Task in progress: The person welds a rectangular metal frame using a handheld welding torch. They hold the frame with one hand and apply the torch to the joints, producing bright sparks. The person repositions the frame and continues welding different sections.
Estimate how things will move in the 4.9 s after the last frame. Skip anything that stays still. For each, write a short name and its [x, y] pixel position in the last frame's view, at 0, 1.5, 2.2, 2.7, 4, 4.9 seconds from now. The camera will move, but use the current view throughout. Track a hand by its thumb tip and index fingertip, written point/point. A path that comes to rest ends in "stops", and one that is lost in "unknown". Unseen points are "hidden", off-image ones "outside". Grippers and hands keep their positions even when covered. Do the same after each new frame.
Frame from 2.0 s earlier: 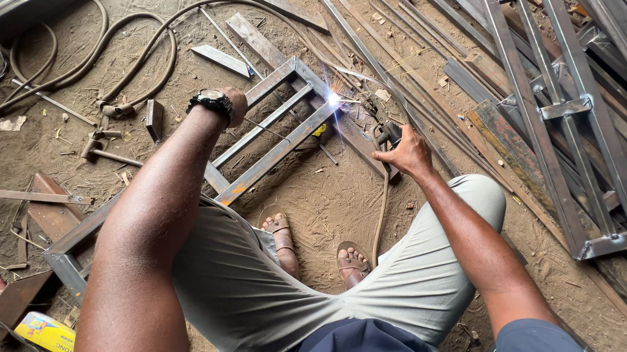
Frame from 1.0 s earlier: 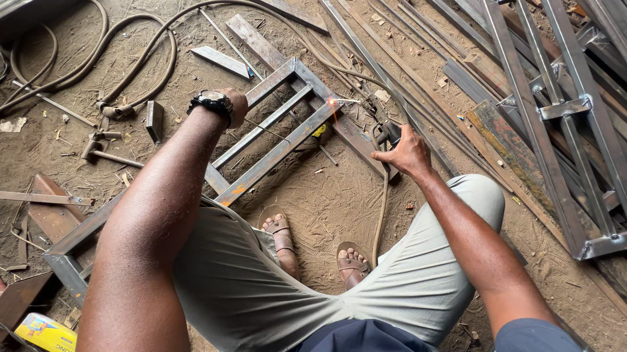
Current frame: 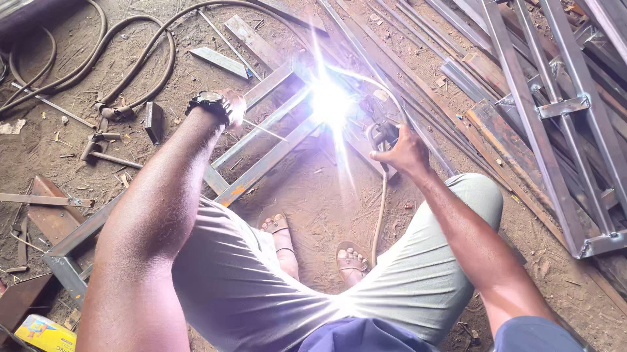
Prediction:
welding electrode holder (torch) with cable: [384, 128] [381, 126] [383, 122] [389, 110] [220, 154] [225, 149]
thin spare welding rod: [265, 130] [262, 128] [262, 130] [246, 119] [108, 240] [125, 219]
left hand: [233, 113]/[232, 114] [233, 108]/[230, 111] [229, 110]/[229, 110] [217, 104]/[222, 111] [59, 243]/[67, 243] [82, 222]/[78, 222]
right hand: [370, 153]/[400, 125] [367, 154]/[397, 123] [369, 150]/[399, 122] [374, 146]/[411, 114] [237, 188]/[241, 150] [241, 182]/[242, 140]

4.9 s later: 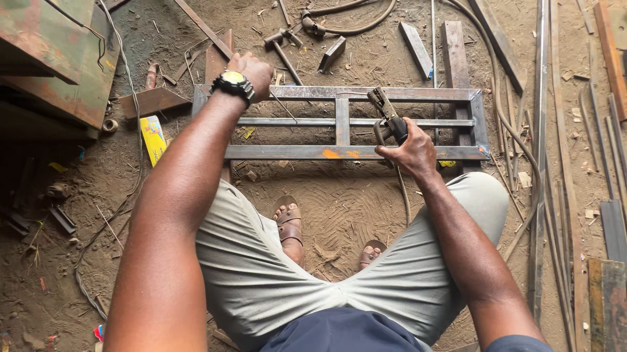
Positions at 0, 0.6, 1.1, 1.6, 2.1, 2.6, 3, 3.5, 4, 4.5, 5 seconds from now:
right hand: [378, 148]/[405, 119] [376, 151]/[400, 126] [375, 153]/[397, 128] stops

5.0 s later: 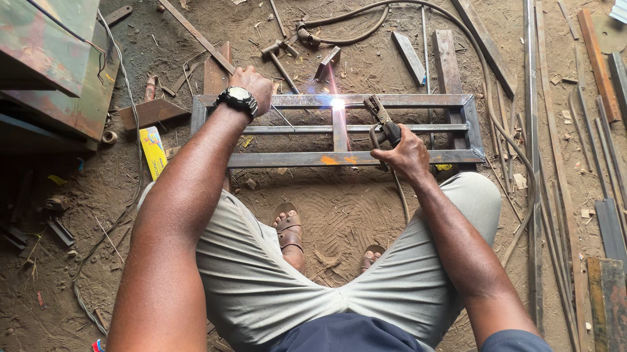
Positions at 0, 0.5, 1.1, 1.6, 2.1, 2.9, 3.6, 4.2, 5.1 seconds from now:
welding electrode holder (torch) with cable: [384, 120] [384, 120] [384, 120] [384, 120] [384, 120] [385, 119] [394, 122] [394, 144] [390, 144]
left hand: [265, 95]/[262, 95] [266, 93]/[263, 93] [264, 94]/[261, 94] [263, 95]/[260, 95] [263, 95]/[260, 95] [263, 97]/[260, 96] [264, 95]/[260, 89] [281, 84]/[280, 76] [279, 88]/[275, 79]
right hand: [373, 153]/[394, 131] [373, 152]/[394, 131] [374, 151]/[395, 130] [374, 152]/[396, 130] [373, 151]/[395, 130] [373, 151]/[399, 127] [383, 156]/[405, 130] [386, 177]/[412, 145] [384, 177]/[407, 145]

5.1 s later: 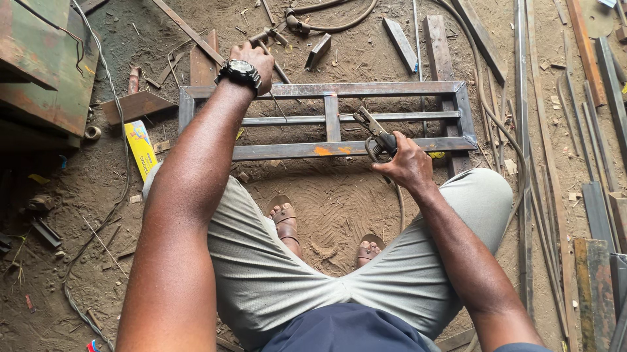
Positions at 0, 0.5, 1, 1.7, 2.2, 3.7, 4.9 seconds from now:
welding electrode holder (torch) with cable: [378, 133] [362, 146] [382, 132] [371, 135] stops
right hand: [373, 167]/[395, 133] [374, 169]/[382, 142] [375, 166]/[400, 131] [366, 169]/[388, 134] stops

